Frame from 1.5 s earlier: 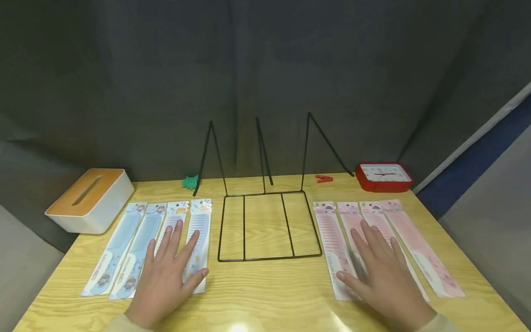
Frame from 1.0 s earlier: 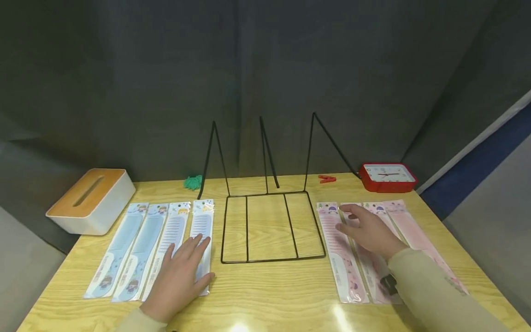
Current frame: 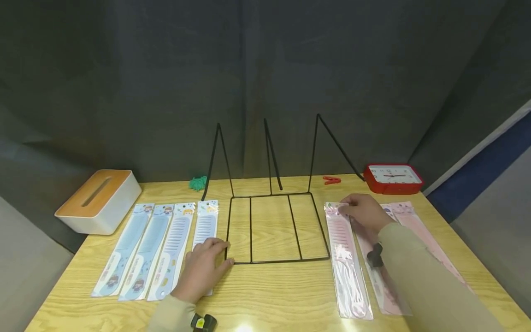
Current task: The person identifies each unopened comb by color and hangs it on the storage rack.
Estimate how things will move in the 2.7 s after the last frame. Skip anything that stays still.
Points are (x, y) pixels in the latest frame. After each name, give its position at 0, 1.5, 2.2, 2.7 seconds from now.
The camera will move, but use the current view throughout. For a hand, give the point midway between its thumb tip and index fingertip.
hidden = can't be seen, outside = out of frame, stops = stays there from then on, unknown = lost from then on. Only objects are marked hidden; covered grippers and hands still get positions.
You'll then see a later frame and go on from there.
pink wide-tooth comb in packet: (345, 257) (280, 247) (266, 196) (265, 169)
right hand: (344, 207) (291, 191) (284, 155) (283, 134)

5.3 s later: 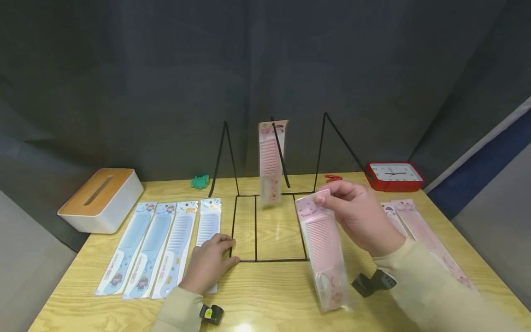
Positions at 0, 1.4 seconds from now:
pink fine-tooth comb in packet: (324, 250) (274, 182)
right hand: (323, 195) (286, 137)

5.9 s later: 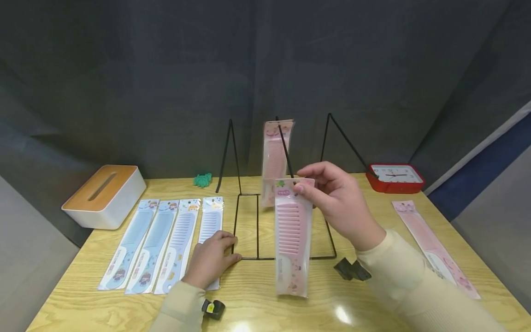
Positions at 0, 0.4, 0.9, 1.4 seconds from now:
pink wide-tooth comb in packet: (293, 239) (288, 232) (281, 203) (279, 184)
right hand: (303, 183) (304, 182) (297, 156) (295, 139)

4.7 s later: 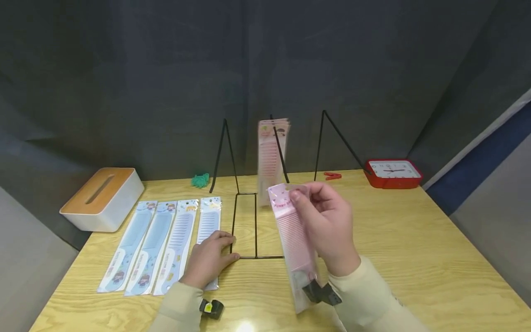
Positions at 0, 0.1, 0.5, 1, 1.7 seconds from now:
pink fine-tooth comb in packet: (296, 247) (293, 243) (291, 235) (280, 201) (274, 176)
right hand: (302, 193) (301, 190) (299, 182) (292, 155) (287, 136)

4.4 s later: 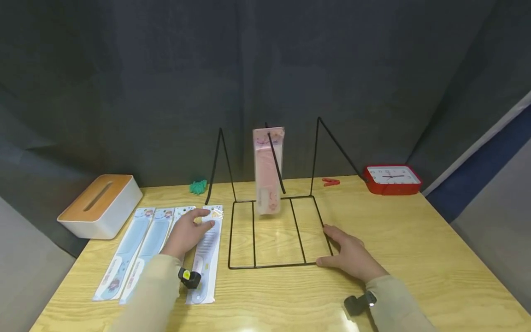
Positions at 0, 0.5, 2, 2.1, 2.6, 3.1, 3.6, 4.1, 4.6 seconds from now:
blue wide-tooth comb in packet: (207, 253) (209, 251) (216, 265) (219, 261) (222, 236) (228, 189) (233, 175) (234, 171) (234, 171)
blue wide-tooth comb in packet: (183, 212) (183, 212) (183, 212) (183, 212) (183, 212) (183, 212) (183, 212) (183, 212) (175, 254)
left hand: (221, 216) (212, 207) (205, 201) (204, 200) (211, 184) (217, 142) (218, 137) (193, 186) (192, 208)

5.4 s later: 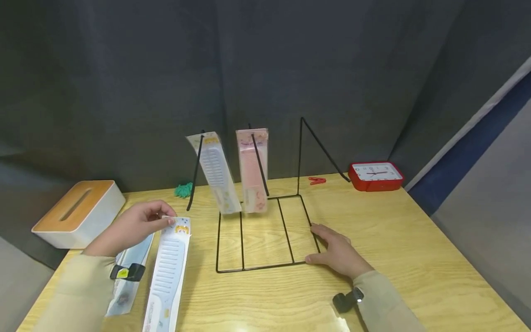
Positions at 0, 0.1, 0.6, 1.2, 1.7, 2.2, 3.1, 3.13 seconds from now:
blue wide-tooth comb in packet: (168, 275) (169, 279) (188, 264) (192, 261) (197, 252) (204, 231) (218, 186) (218, 186)
left hand: (184, 218) (187, 223) (187, 214) (197, 206) (200, 205) (207, 182) (208, 135) unknown

